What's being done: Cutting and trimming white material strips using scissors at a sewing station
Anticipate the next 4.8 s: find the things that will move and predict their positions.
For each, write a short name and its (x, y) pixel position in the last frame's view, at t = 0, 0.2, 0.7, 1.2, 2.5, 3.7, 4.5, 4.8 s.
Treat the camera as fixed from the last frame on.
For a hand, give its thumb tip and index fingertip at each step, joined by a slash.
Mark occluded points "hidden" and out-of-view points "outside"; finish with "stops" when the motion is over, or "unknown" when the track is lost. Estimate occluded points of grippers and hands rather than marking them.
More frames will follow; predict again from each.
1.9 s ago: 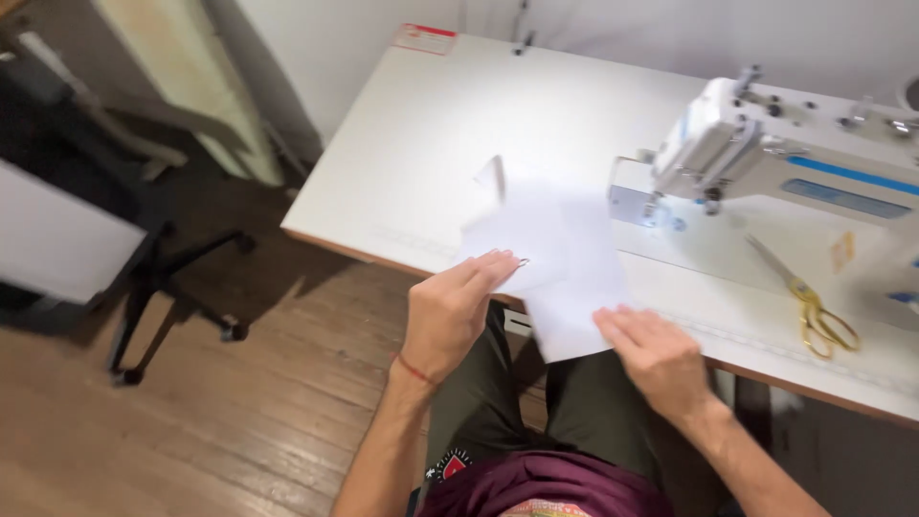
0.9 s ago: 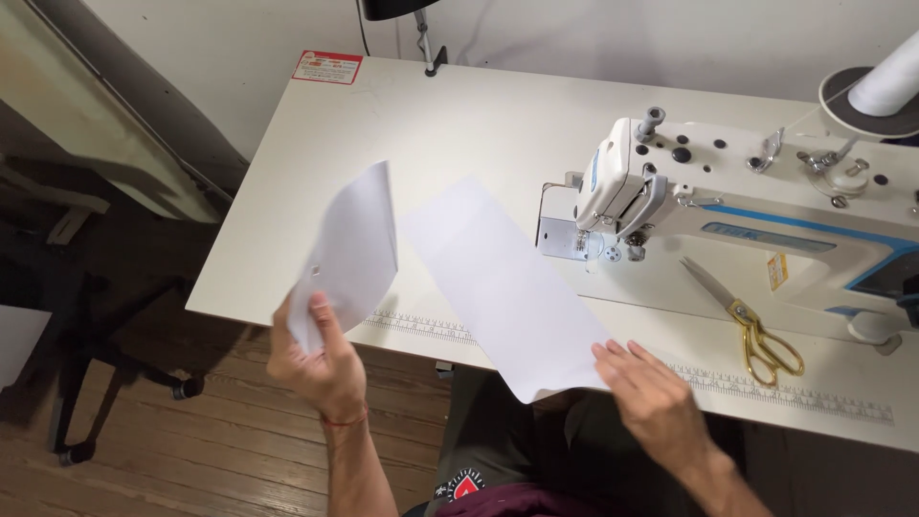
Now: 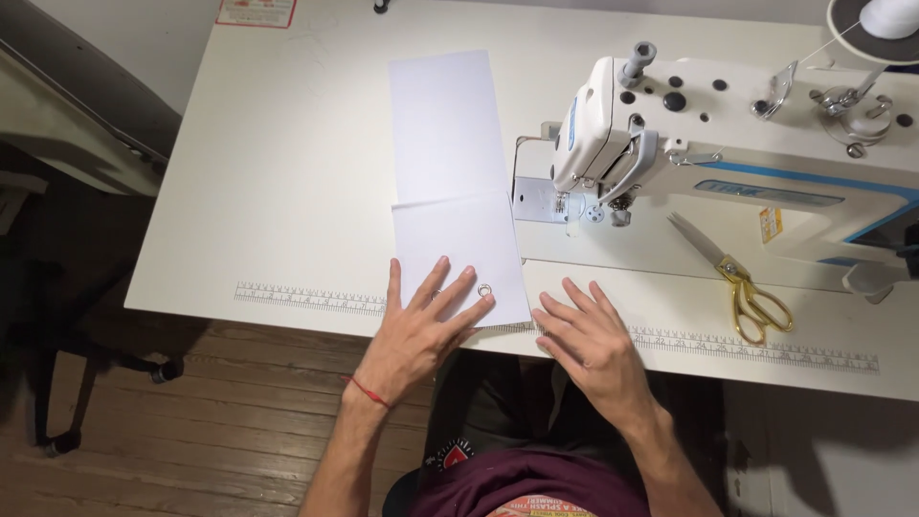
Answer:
long white fabric strip: (451, 184) (453, 186) (454, 184) (451, 183) (496, 204) (489, 203) (506, 186) (506, 184)
white fabric piece with eyelets: (459, 261) (460, 262) (463, 262) (459, 257) (501, 289) (486, 287) (494, 267) (494, 262)
left hand: (482, 333)/(496, 300) (474, 336)/(492, 293) (476, 325)/(480, 284) (480, 317)/(477, 273) (552, 326)/(553, 239) (527, 212)/(521, 169) (543, 203)/(542, 167) (546, 201)/(545, 163)
right hand: (535, 341)/(531, 311) (538, 342)/(531, 317) (541, 343)/(534, 324) (538, 340)/(525, 315) (566, 347)/(566, 344) (557, 338)/(550, 341) (558, 323)/(548, 329) (560, 321)/(546, 327)

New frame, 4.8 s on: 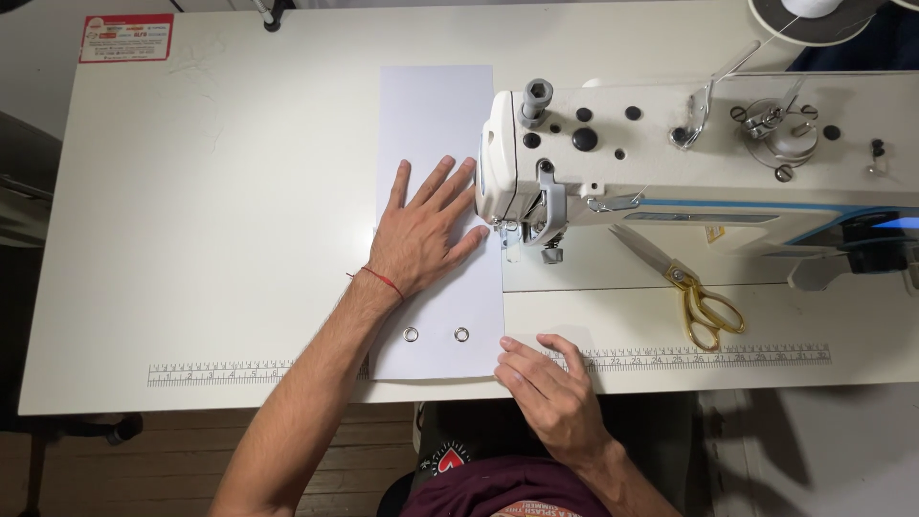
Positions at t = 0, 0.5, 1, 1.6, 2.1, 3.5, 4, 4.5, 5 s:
long white fabric strip: (438, 218) (439, 216) (437, 218) (438, 221) (441, 223) (439, 217) (439, 201) (441, 182) (441, 166)
white fabric piece with eyelets: (438, 302) (441, 302) (439, 302) (442, 301) (445, 304) (441, 300) (443, 282) (446, 266) (446, 248)
left hand: (485, 229)/(480, 186) (485, 228)/(479, 188) (499, 314)/(490, 240) (500, 364)/(491, 249) (501, 364)/(491, 247) (503, 358)/(492, 247) (500, 346)/(489, 228) (504, 325)/(490, 213) (506, 302)/(491, 197)
right hand: (511, 370)/(498, 375) (511, 369)/(499, 374) (509, 372)/(498, 374) (633, 296)/(643, 284) (756, 293)/(800, 273) (643, 330)/(650, 317) (515, 386)/(509, 366) (526, 367)/(527, 335) (511, 357)/(509, 319)

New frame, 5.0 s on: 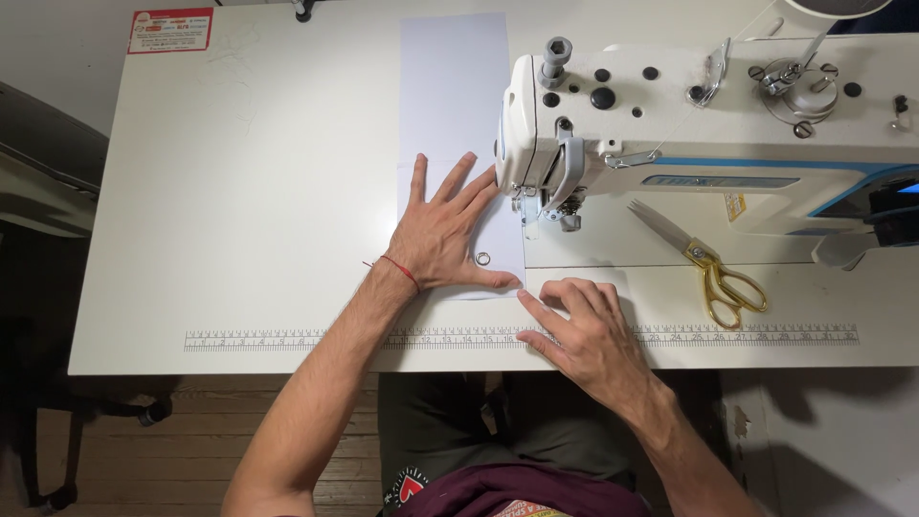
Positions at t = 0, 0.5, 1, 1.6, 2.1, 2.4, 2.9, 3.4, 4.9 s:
long white fabric strip: (457, 149) (458, 135) (454, 125) (455, 108) (456, 99) (454, 93) (455, 78) (456, 73) (360, 213)
white fabric piece with eyelets: (461, 230) (462, 214) (460, 203) (460, 186) (459, 172) (456, 164) (455, 152) (456, 147) (408, 267)
gold-handled scissors: (701, 257) (701, 257) (701, 257) (701, 257) (701, 257) (701, 257) (701, 257) (701, 257) (651, 314)
left hand: (518, 282)/(505, 181) (516, 265)/(505, 166) (514, 256)/(506, 189) (514, 244)/(512, 166) (515, 234)/(516, 149) (510, 224)/(516, 136) (507, 210)/(513, 123) (506, 207)/(509, 122) (488, 296)/(467, 223)
right hand: (523, 335)/(521, 298) (523, 313)/(520, 283) (523, 294)/(520, 271) (523, 276)/(519, 251) (528, 276)/(525, 242) (672, 266)/(683, 239) (748, 276)/(815, 246) (755, 279)/(815, 253) (653, 363)/(664, 318)

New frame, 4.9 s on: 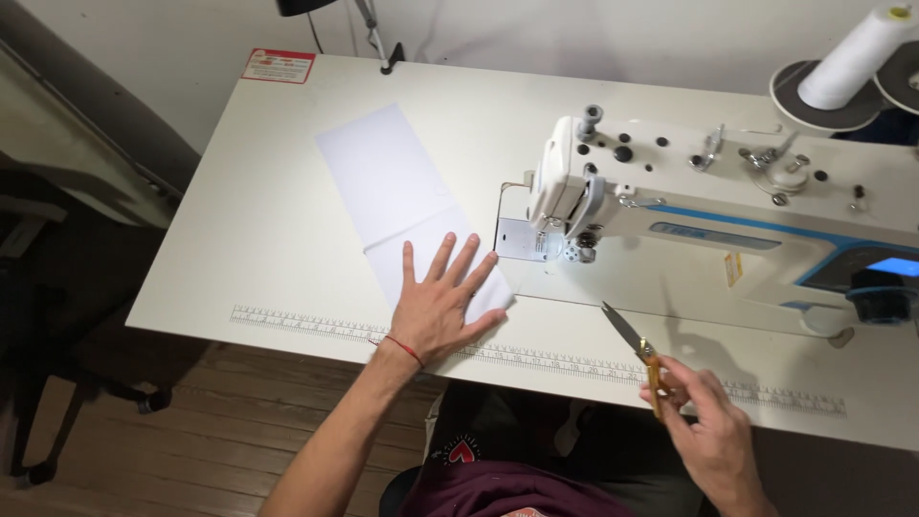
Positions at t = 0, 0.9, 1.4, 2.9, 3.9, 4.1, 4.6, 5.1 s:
long white fabric strip: (409, 223) (317, 287) (312, 270) (294, 264) stops
white fabric piece with eyelets: (438, 277) (399, 304) (396, 280) (359, 243) stops
gold-handled scissors: (649, 358) (532, 348) (494, 295) (321, 250) (329, 241) (335, 239) (323, 252) (317, 256)
left hand: (504, 314)/(495, 249) (442, 296)/(404, 246) (411, 237)/(382, 245) (309, 198)/(304, 210) (292, 227)/(286, 226) (287, 222)/(285, 223) (286, 199)/(284, 209) (276, 186)/(281, 196)
right hand: (646, 402)/(660, 360) (558, 364)/(533, 383) (506, 303)/(490, 329) (338, 241)/(314, 284) (343, 253)/(323, 275) (352, 247)/(326, 272) (348, 242)/(316, 284) (339, 251)/(312, 293)

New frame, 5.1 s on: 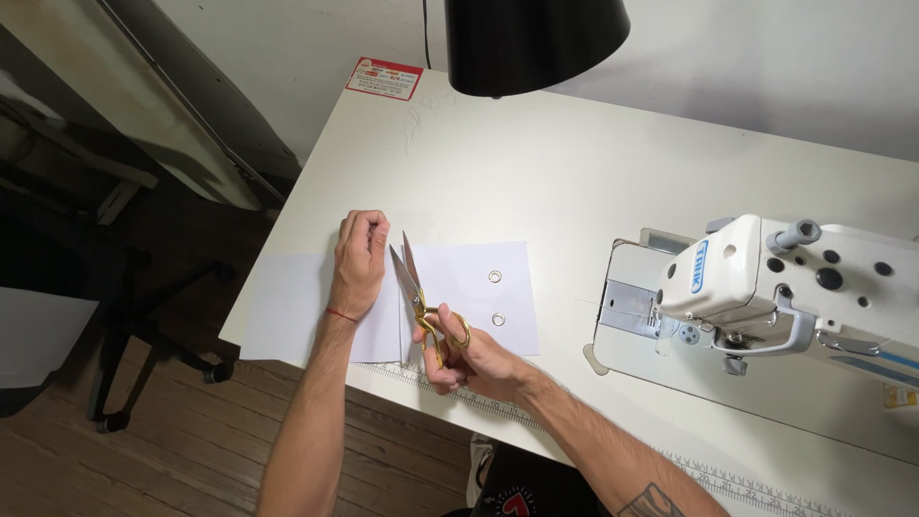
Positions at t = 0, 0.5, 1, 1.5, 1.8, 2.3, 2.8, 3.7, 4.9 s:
long white fabric strip: (388, 304) (385, 306) (398, 335) (546, 466) (570, 462) (570, 456) stops
white fabric piece with eyelets: (467, 300) (467, 300) (482, 320) (575, 390) (602, 384) (603, 377) (600, 368) (601, 371) (593, 371)
gold-handled scissors: (421, 307) (431, 288) (445, 342) (836, 474) (831, 414) stops
left hand: (383, 222)/(385, 231) (331, 219)/(341, 221) (425, 349)/(444, 307) (577, 473)/(592, 383) (601, 467)/(628, 368) (602, 462)/(629, 364) (600, 455)/(629, 358) (600, 460)/(627, 362) (614, 472)/(644, 357)
right hand: (444, 306)/(407, 341) (447, 292)/(419, 313) (454, 384)/(443, 380) outside/(847, 487) (823, 474)/(840, 441) (652, 464)/(664, 450) (638, 475)/(653, 457) (609, 490)/(620, 457) (682, 410)/(680, 400)

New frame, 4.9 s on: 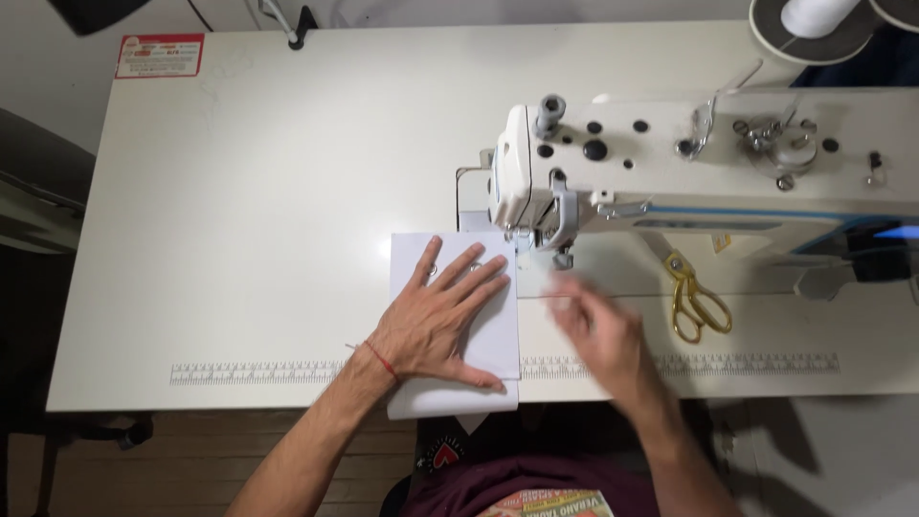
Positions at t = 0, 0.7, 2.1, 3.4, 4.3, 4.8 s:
long white fabric strip: (454, 391) (457, 390) (453, 395) (455, 348) (456, 316) (456, 297)
white fabric piece with eyelets: (454, 306) (456, 303) (452, 308) (457, 268) (458, 234) (459, 217)
left hand: (504, 393)/(510, 276) (508, 376)/(512, 275) (502, 383)/(505, 279) (504, 339)/(496, 228) (503, 303)/(496, 194) (504, 284)/(498, 180)
right hand: (549, 314)/(549, 305) (581, 245)/(591, 235) (628, 352)/(645, 329) (505, 414)/(504, 392) (501, 406)/(503, 384) (499, 401)/(503, 376)

